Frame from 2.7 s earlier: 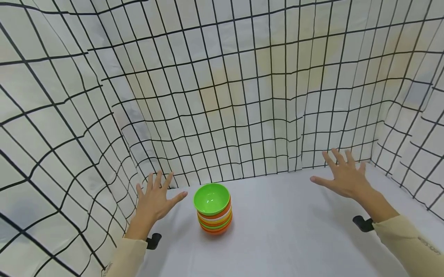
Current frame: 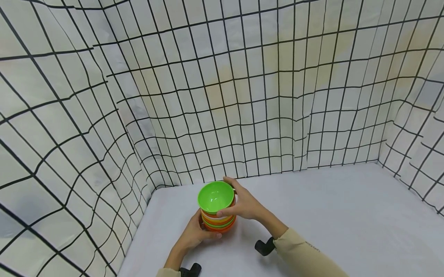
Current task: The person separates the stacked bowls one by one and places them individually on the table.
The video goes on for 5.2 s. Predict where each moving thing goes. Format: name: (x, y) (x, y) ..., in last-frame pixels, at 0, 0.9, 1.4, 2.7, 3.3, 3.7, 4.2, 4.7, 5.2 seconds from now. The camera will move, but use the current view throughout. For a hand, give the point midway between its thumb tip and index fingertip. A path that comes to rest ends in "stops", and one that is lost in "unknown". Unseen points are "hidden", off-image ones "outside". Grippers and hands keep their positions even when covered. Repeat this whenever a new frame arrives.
green plastic bowl: (216, 197) (232, 177) (249, 176) (295, 170) (313, 175) (319, 178) (321, 176) stops
right hand: (212, 193) (228, 177) (245, 176) (290, 170) (307, 174) (314, 178) (317, 177) stops

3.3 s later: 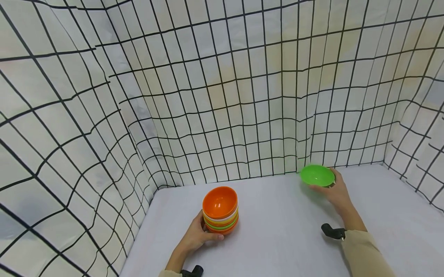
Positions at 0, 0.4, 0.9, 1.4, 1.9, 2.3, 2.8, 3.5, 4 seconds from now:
green plastic bowl: (317, 176) (323, 179) stops
right hand: (311, 176) (318, 180) (320, 179) (322, 177) (323, 176) (323, 176) (323, 176) (325, 169) (295, 158)

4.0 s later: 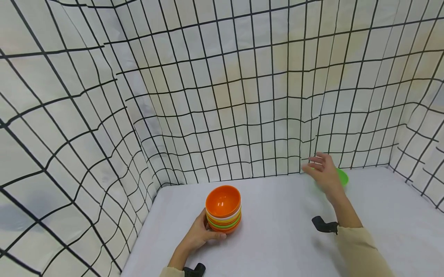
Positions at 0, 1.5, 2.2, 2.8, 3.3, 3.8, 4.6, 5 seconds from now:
orange plastic bowl: (223, 202) (223, 201) (223, 201) (223, 200) (230, 190) (243, 183) (265, 177) (276, 174)
right hand: (300, 158) (221, 200) (216, 199) (216, 198) (222, 189) (236, 183) (256, 176) (268, 172)

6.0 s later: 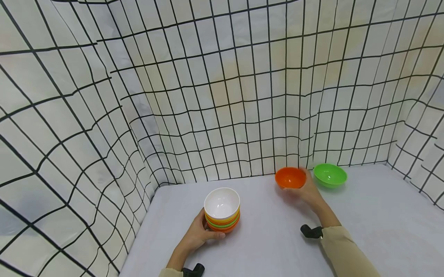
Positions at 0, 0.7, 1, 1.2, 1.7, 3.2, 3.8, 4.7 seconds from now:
right hand: (284, 177) (285, 179) (285, 179) (286, 178) (285, 176) (287, 177) (287, 173) (243, 181)

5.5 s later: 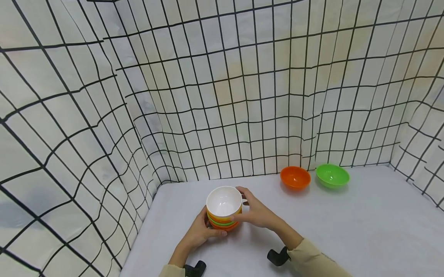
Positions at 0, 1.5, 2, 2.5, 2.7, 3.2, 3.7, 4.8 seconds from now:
white plastic bowl: (224, 202) (227, 196) (233, 187) (240, 181) (243, 178) (251, 178) (256, 183) (260, 185)
right hand: (223, 200) (220, 194) (227, 186) (234, 180) (237, 178) (245, 177) (250, 182) (252, 186)

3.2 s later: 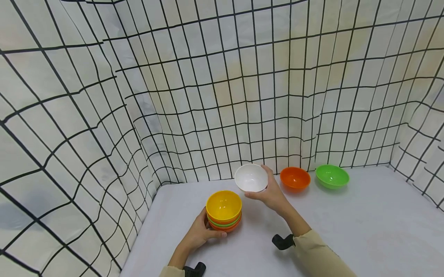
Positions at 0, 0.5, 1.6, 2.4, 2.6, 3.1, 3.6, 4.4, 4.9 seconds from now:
white plastic bowl: (251, 178) (256, 183) (260, 186) (258, 182) stops
right hand: (245, 178) (250, 183) (252, 187) (251, 183) (252, 183) unknown

